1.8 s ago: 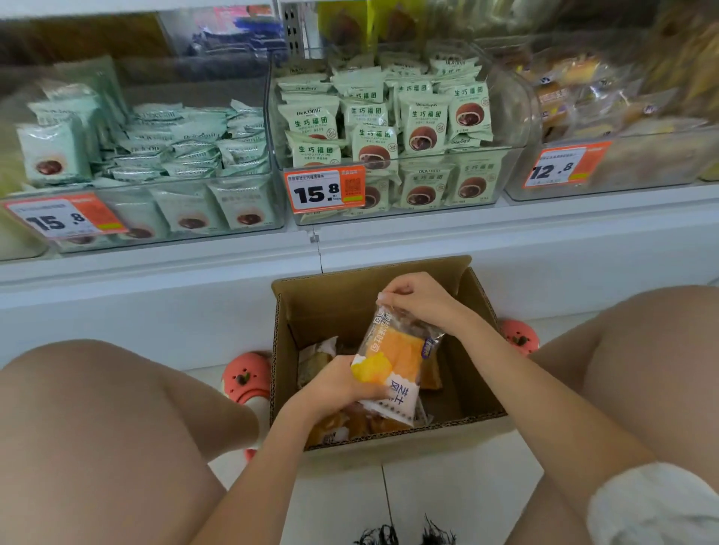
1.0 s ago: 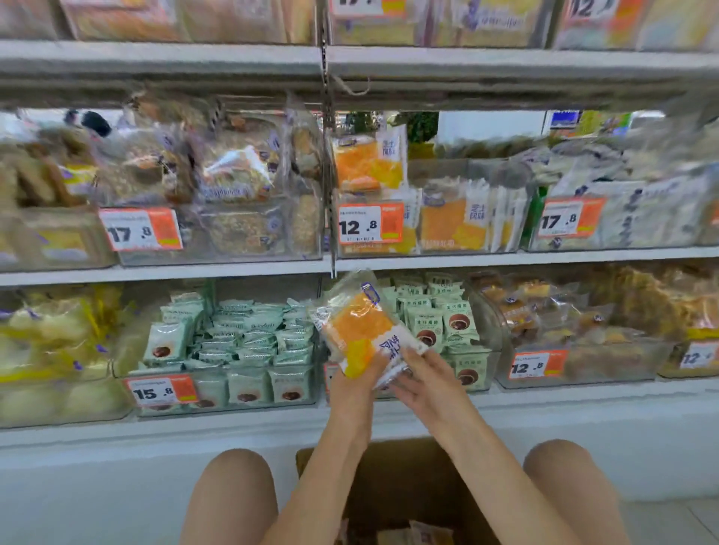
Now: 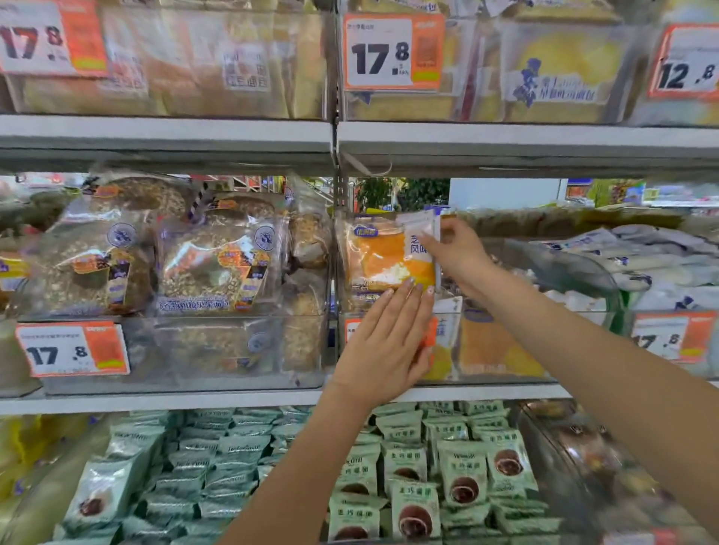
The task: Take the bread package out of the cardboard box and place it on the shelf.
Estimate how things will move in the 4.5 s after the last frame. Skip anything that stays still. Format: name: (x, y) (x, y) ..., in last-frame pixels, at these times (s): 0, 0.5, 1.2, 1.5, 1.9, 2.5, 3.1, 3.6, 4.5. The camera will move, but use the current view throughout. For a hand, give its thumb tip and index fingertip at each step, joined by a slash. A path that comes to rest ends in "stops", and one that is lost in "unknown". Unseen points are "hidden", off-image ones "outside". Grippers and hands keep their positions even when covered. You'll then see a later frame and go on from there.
orange cheese toast packet: hidden hidden hidden hidden outside outside outside outside (400, 250)
left hand: (430, 335)/(420, 289) (428, 497)/(432, 455) outside outside outside outside outside outside (381, 308)/(364, 283)
right hand: (417, 232)/(427, 229) (473, 344)/(493, 327) outside outside outside outside outside outside (429, 229)/(434, 226)

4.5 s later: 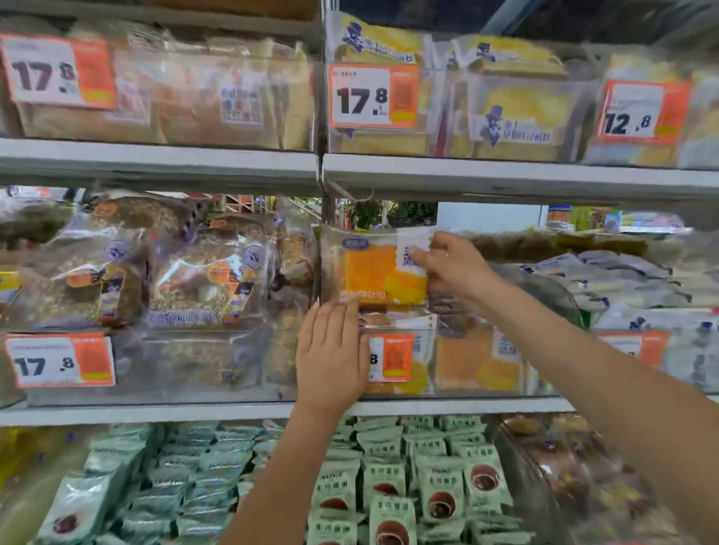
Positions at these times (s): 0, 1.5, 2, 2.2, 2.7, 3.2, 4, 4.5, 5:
orange cheese toast packet: outside outside outside outside outside outside outside (411, 466) (384, 272)
left hand: (360, 323)/(346, 300) outside outside outside outside outside outside (337, 422)/(350, 456) (338, 258)/(334, 266)
right hand: (407, 251)/(411, 248) outside outside outside outside outside outside (439, 403)/(440, 390) (392, 251)/(408, 235)

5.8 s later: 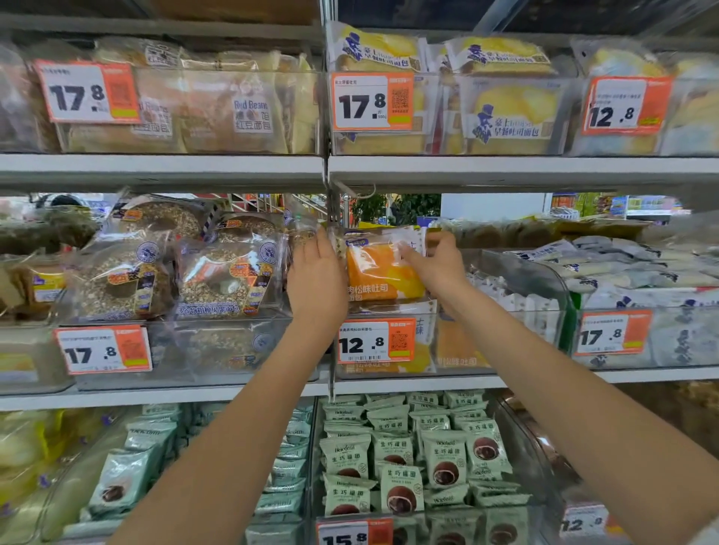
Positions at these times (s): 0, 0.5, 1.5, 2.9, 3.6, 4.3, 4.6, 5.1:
orange cheese toast packet: (384, 266) (382, 250) (382, 250) (382, 250) (382, 250) hidden hidden hidden
orange cheese toast packet: hidden hidden outside outside (415, 311) (386, 270) stops
left hand: (340, 255)/(316, 224) outside/(427, 523) outside outside (352, 308)/(354, 309) (327, 271)/(333, 278) (320, 263)/(329, 265) (325, 278)/(324, 264)
right hand: (399, 242)/(427, 236) (416, 505)/(412, 501) outside outside (458, 281)/(446, 285) (417, 253)/(415, 249) (413, 256)/(413, 248) (419, 279)/(434, 266)

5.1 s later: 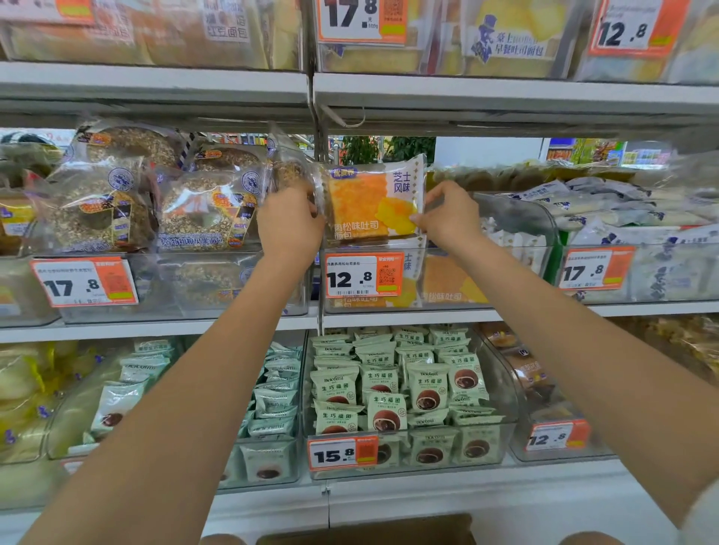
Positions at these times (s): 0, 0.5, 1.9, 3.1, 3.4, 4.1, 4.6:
orange cheese toast packet: hidden hidden outside outside (384, 522) (488, 193) (455, 173)
left hand: (313, 213)/(311, 198) (379, 360)/(389, 348) outside (328, 537)/outside (329, 457)/(352, 490) (404, 222)/(395, 210) (411, 240)/(410, 199)
right hand: (409, 214)/(425, 201) (423, 329)/(433, 315) outside (426, 541)/outside (441, 466)/(403, 468) (515, 186)/(513, 178) (468, 155)/(483, 150)

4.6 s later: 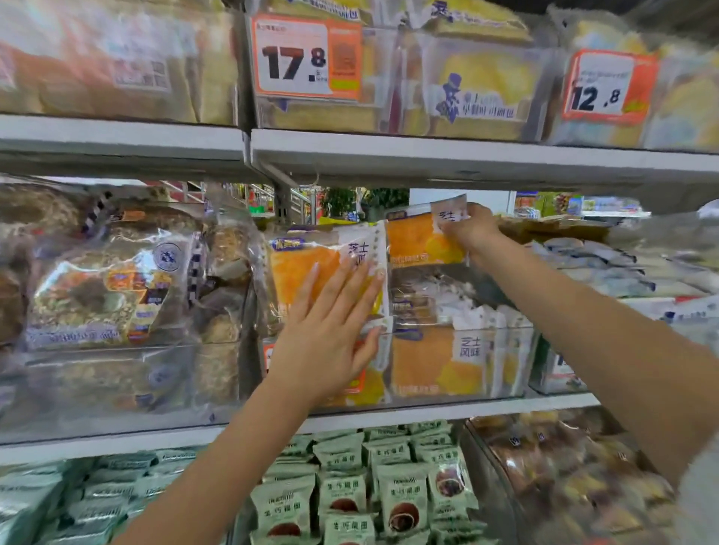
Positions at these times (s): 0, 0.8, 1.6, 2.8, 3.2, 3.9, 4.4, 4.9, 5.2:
orange cheese toast packet: (426, 235) (407, 245) (410, 249) hidden hidden hidden hidden (404, 261) (404, 261)
orange cheese toast packet: outside outside outside outside outside outside outside outside (489, 307)
left hand: (374, 321)/(373, 271) (374, 322)/(370, 273) (372, 322)/(369, 272) outside outside outside outside outside (353, 349)/(347, 318)
right hand: (439, 216)/(455, 210) (399, 238)/(408, 237) (403, 245)/(421, 242) outside outside outside outside (428, 529)/(425, 515) (528, 292)/(522, 287)

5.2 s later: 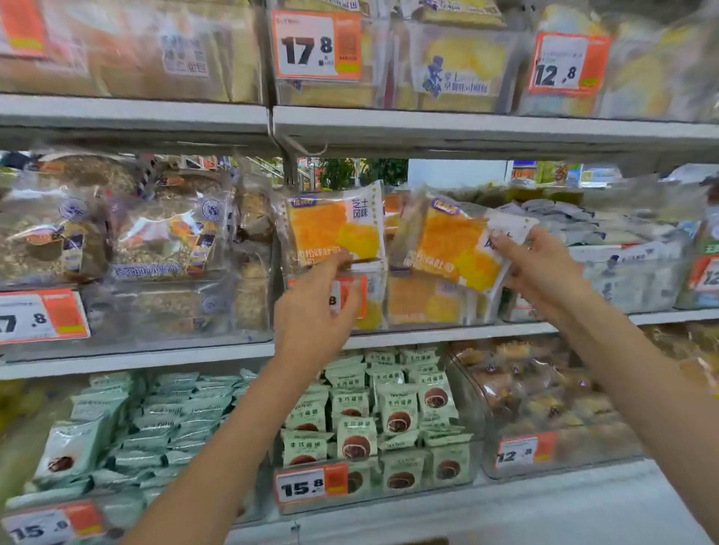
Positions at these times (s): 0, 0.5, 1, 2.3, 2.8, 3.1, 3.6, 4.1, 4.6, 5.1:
orange cheese toast packet: (461, 244) (418, 200) (409, 216) (413, 217) (414, 217) (414, 217) (408, 220) hidden hidden hidden
left hand: (358, 273)/(353, 254) (367, 269)/(368, 231) (368, 268)/(368, 231) (368, 266)/(367, 232) (367, 267)/(368, 232) (367, 269)/(368, 234) (366, 284)/(369, 245) outside outside outside
right hand: (491, 233)/(486, 229) (428, 179)/(441, 174) (411, 201)/(425, 194) (422, 202)/(438, 194) (401, 214)/(431, 203) (406, 209)/(443, 194) (452, 233)/(442, 210) outside outside outside

